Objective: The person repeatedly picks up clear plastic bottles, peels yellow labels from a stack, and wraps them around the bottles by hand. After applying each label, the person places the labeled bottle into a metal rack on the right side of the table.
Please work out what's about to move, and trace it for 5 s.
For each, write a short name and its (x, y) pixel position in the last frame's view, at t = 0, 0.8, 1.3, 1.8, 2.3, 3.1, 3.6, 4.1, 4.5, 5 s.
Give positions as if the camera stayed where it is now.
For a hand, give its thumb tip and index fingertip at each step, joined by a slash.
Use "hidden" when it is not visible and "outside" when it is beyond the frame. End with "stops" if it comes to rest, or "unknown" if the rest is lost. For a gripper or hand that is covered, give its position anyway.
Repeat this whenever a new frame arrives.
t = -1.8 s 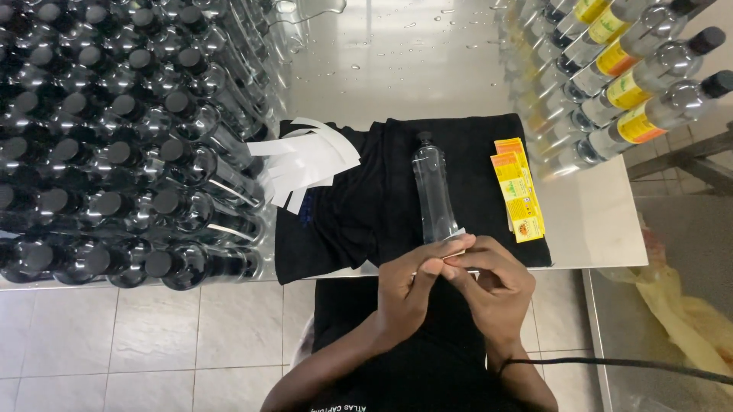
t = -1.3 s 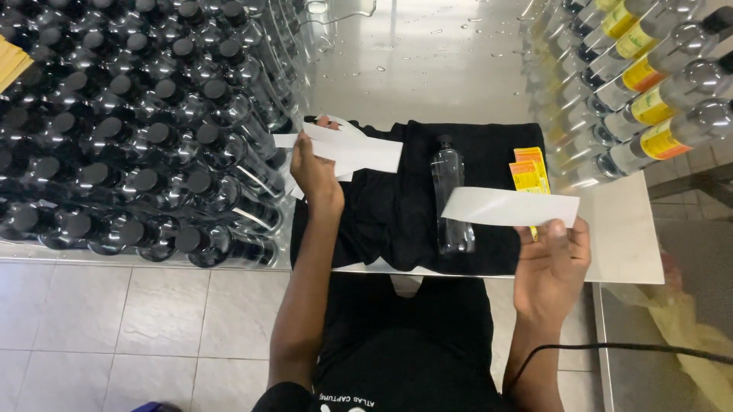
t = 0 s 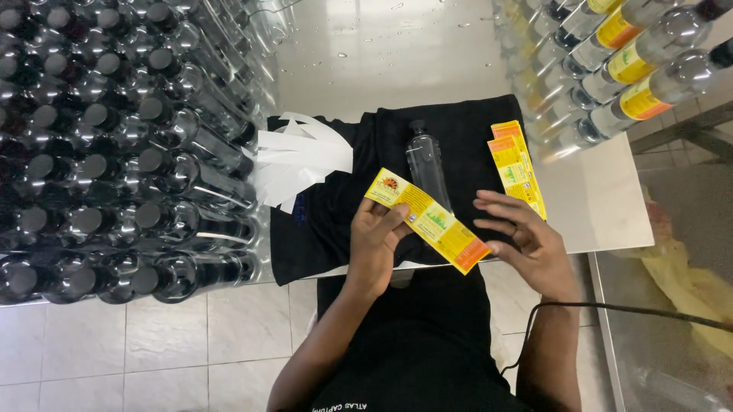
clear plastic bottle with black cap: (428, 174) (428, 174) (428, 174) (428, 174) (428, 174) (436, 170) (433, 170) (468, 186) (433, 209) (403, 235)
yellow and orange label: (428, 220) (442, 189) (438, 171) (438, 170) (438, 169) (443, 169) (432, 180) (463, 197) (448, 226) (418, 248)
left hand: (407, 210)/(386, 184) (416, 191)/(407, 192) (410, 173)/(401, 174) (411, 171)/(401, 176) (410, 172)/(401, 176) (424, 166)/(414, 170) (407, 170)/(401, 156) (424, 197)/(401, 166) (377, 230)/(408, 189) (337, 220)/(409, 194)
right hand: (487, 247)/(486, 214) (462, 180)/(463, 191) (455, 165)/(458, 167) (455, 161)/(457, 165) (455, 160)/(456, 164) (456, 164)/(457, 167) (456, 207)/(474, 154) (465, 251)/(436, 215) (427, 246)/(458, 219) (411, 271)/(439, 226)

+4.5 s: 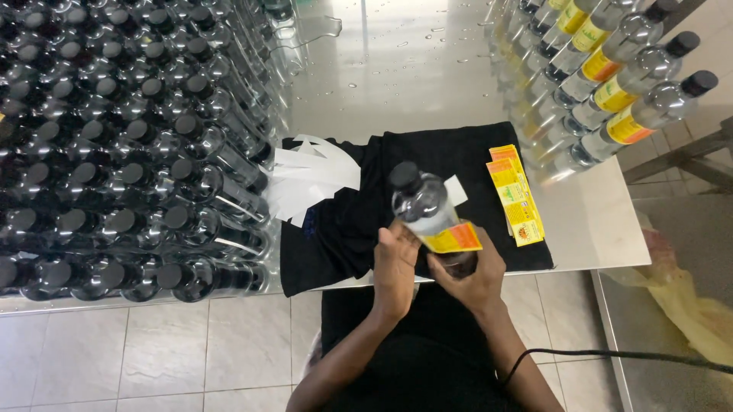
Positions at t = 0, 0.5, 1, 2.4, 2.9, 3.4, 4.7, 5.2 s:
clear plastic bottle with black cap: (435, 221) (408, 244) (407, 247) (414, 235) (411, 231) (413, 229) (407, 232) (409, 232)
yellow and orange label: (450, 237) (422, 258) (421, 258) (424, 240) (417, 243) (419, 243) (411, 238) (413, 243)
left hand: (384, 236)/(412, 202) (346, 229)/(413, 206) (351, 230)/(432, 237) (409, 241)/(397, 207) (414, 237)/(389, 200) (416, 234)/(390, 197) (419, 237)/(408, 205) (417, 234)/(417, 212)
right hand: (430, 258)/(459, 233) (415, 281)/(441, 239) (416, 290)/(436, 254) (449, 249)/(455, 229) (436, 239)/(444, 242) (441, 242)/(445, 246) (424, 274)/(436, 231) (416, 284)/(444, 233)

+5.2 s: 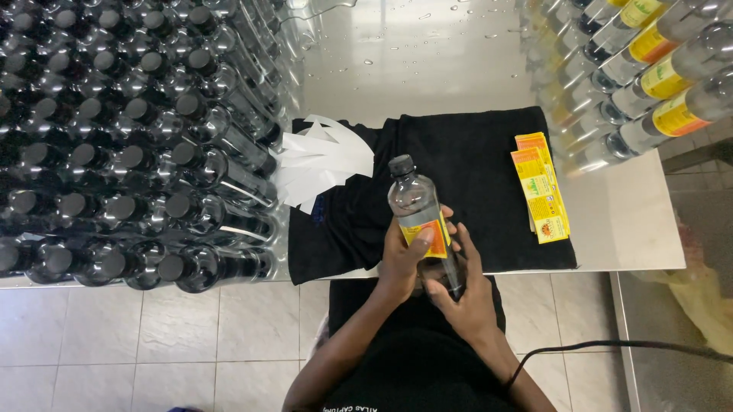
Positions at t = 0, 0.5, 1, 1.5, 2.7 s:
clear plastic bottle with black cap: (424, 229) (429, 232) (426, 231) (427, 231) (573, 261)
yellow and orange label: (427, 239) (430, 240) (428, 239) (428, 235) (536, 253)
left hand: (433, 231)/(434, 206) (451, 250)/(437, 205) (428, 229)/(435, 204) (437, 226)/(439, 203) (541, 352)/(542, 228)
right hand: (428, 283)/(461, 228) (438, 276)/(469, 224) (428, 285)/(467, 233) (426, 283)/(472, 232) (507, 268)/(531, 251)

